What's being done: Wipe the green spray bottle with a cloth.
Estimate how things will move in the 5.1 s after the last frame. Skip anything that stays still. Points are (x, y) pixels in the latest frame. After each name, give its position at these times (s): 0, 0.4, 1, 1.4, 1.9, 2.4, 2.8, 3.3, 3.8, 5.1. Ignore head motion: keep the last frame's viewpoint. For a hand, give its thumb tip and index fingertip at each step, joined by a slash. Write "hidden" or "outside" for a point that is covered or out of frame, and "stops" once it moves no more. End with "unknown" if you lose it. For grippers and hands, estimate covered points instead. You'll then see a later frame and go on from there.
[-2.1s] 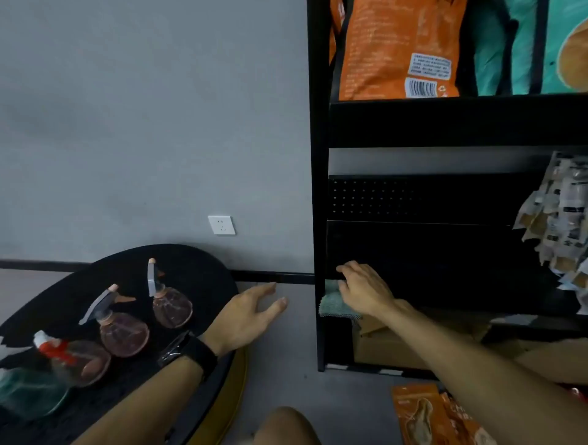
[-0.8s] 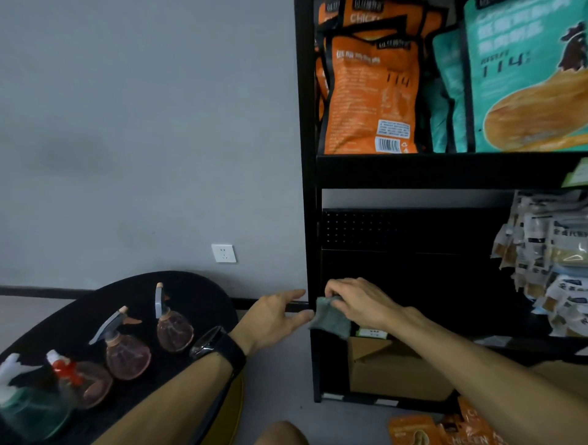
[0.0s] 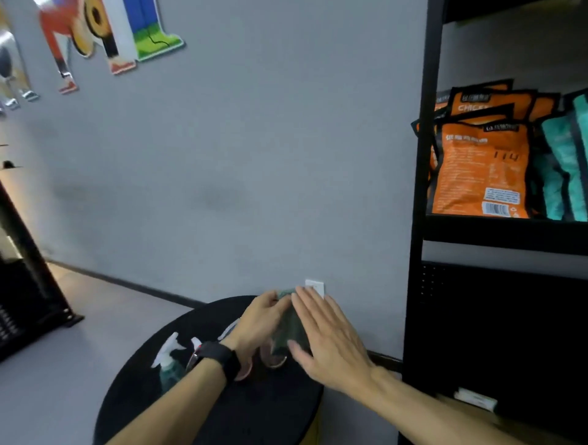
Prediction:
green cloth: (288, 326) (220, 335) (164, 386) (168, 409) (196, 416) (207, 426) (211, 427) (211, 426) (195, 391) (162, 414)
green spray bottle: (171, 369) (171, 369) (171, 369) (171, 369) (171, 369) (172, 380) (175, 380) (169, 387) (160, 402) (169, 428)
left hand: (297, 296)/(296, 307) (228, 299)/(233, 306) (162, 375)/(181, 379) (168, 395)/(170, 414) (162, 410)/(164, 406) (172, 368)/(163, 365) (172, 362)/(170, 363) (165, 364)/(165, 367) (150, 362)/(153, 372) (158, 383)/(182, 389)
right hand: (290, 341)/(296, 294) (206, 348)/(231, 294) (188, 401)/(167, 355) (190, 421)/(174, 393) (205, 413)/(201, 406) outside/(212, 410) outside/(216, 407) outside/(216, 420) (216, 385)/(202, 351) (148, 434)/(168, 372)

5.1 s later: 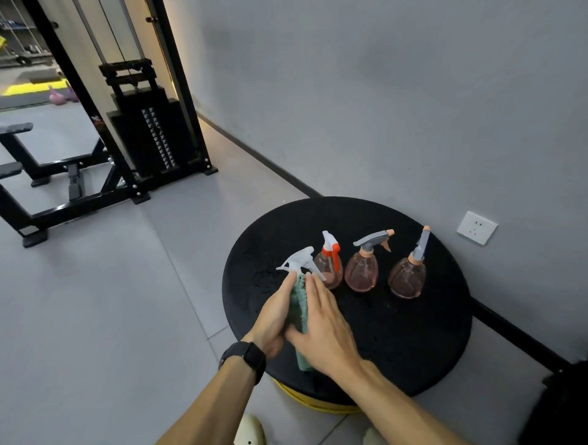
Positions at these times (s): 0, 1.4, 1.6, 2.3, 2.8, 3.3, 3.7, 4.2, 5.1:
green cloth: (300, 307) (327, 301) (324, 305) (325, 304) (316, 316) (322, 308) (314, 307) (314, 311) (307, 310)
green spray bottle: (298, 317) (325, 331) (321, 332) (329, 340) (316, 327) (323, 334) (313, 328) (314, 325) (306, 324)
left hand: (298, 272)/(319, 288) (321, 295)/(348, 302) (321, 292)/(345, 303) (328, 301)/(352, 313) (310, 287)/(335, 303) (325, 299)/(348, 305) (308, 291)/(339, 304) (311, 294)/(335, 297) (298, 290)/(327, 299)
right hand: (284, 319)/(311, 265) (329, 308)/(333, 278) (326, 315)/(328, 283) (332, 317)/(331, 285) (322, 336)/(323, 301) (327, 318)/(326, 287) (319, 318)/(320, 286) (318, 320)/(319, 288) (313, 320)/(313, 289)

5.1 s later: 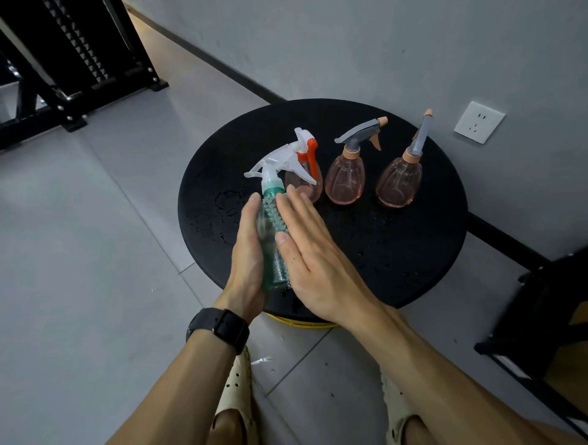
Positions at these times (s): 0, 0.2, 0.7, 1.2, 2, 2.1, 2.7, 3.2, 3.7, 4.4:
green cloth: (274, 218) (276, 212) (274, 200) (277, 210) (271, 216) (273, 216) (279, 200) (275, 209) (279, 199) (271, 202)
left hand: (259, 194)/(301, 207) (269, 199)/(299, 210) (278, 196)/(305, 209) (270, 193)/(299, 204) (262, 193)/(302, 219) (268, 195)/(303, 218) (274, 198)/(308, 205) (274, 197)/(303, 198) (286, 201)/(319, 205) (275, 199)/(304, 196)
right hand: (282, 230)/(281, 191) (283, 224)/(282, 185) (281, 217)/(281, 175) (282, 225)/(283, 183) (279, 235)/(279, 191) (283, 232)/(283, 189) (288, 212)/(288, 172) (285, 222)/(283, 181) (289, 213)/(288, 172) (282, 214)/(280, 175)

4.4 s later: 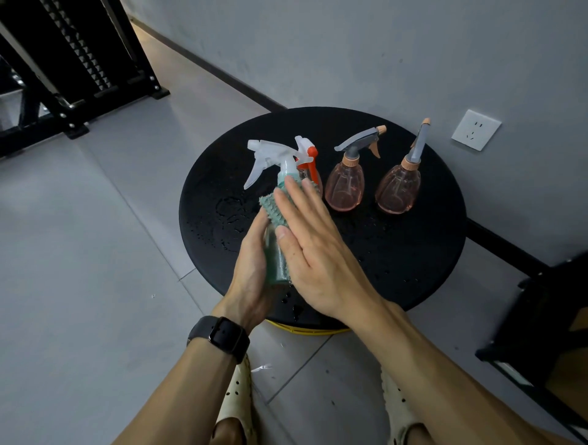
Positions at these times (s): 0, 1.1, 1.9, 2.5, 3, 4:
green cloth: (273, 210) (276, 205) (270, 218) (282, 200) (278, 212) (270, 226)
green spray bottle: (277, 236) (276, 236) (269, 234) (286, 244) (274, 232) (268, 236)
left hand: (276, 207)/(305, 204) (275, 209)/(304, 212) (269, 201)/(302, 199) (283, 203)/(314, 199) (276, 197)/(306, 193) (259, 199)/(303, 201)
right hand: (284, 221)/(281, 183) (284, 217)/(282, 177) (281, 232)/(278, 190) (290, 217)/(288, 174) (287, 229)/(286, 184) (280, 240)/(278, 194)

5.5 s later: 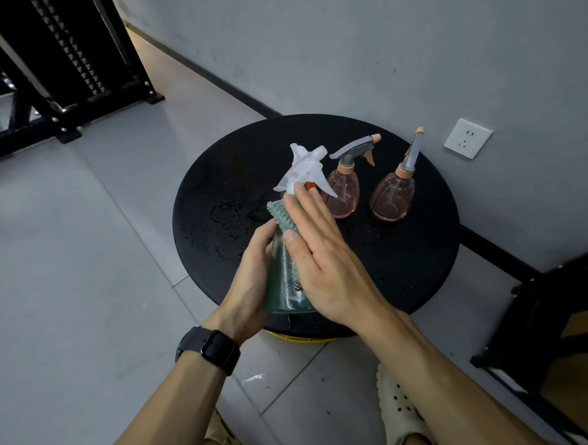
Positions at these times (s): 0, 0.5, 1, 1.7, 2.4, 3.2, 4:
green cloth: (282, 217) (274, 247) (286, 220) (236, 243) (257, 233) (283, 234) (309, 209)
green spray bottle: (286, 257) (260, 237) (265, 246) (258, 224) (239, 233) (261, 242) (292, 273)
left hand: (284, 218)/(317, 225) (253, 205)/(294, 213) (246, 211)/(295, 215) (234, 220)/(272, 218) (230, 219)/(274, 219) (250, 209)/(269, 223) (307, 247)/(295, 233)
right hand: (289, 229)/(286, 190) (264, 257)/(272, 205) (290, 221)/(283, 188) (254, 269)/(227, 231) (266, 262)/(250, 217) (289, 236)/(277, 210) (318, 218)/(316, 188)

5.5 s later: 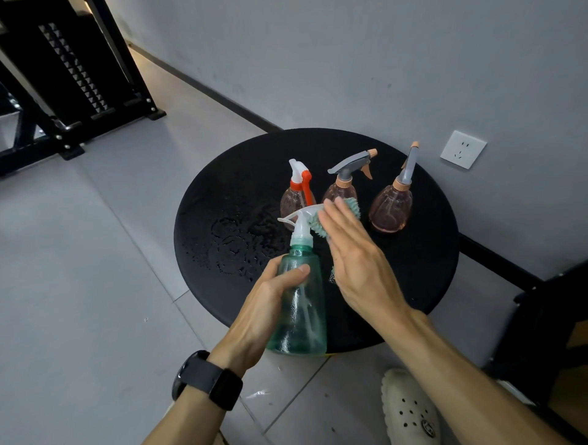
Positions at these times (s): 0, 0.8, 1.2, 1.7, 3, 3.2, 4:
green cloth: (323, 222) (317, 226) (304, 233) (313, 214) (294, 232) (289, 238) (313, 207)
green spray bottle: (301, 294) (295, 284) (289, 281) (307, 294) (309, 319) (308, 318) (297, 293)
left hand: (309, 269)/(310, 264) (315, 266)/(303, 254) (292, 255)/(291, 252) (318, 283)/(316, 274) (330, 315)/(324, 283) (330, 314)/(322, 281) (327, 276)/(320, 260)
right hand: (333, 240)/(325, 207) (326, 241)/(319, 210) (314, 248)/(306, 215) (324, 227)/(320, 193) (321, 252)/(294, 211) (316, 259)/(285, 219) (334, 237)/(320, 188)

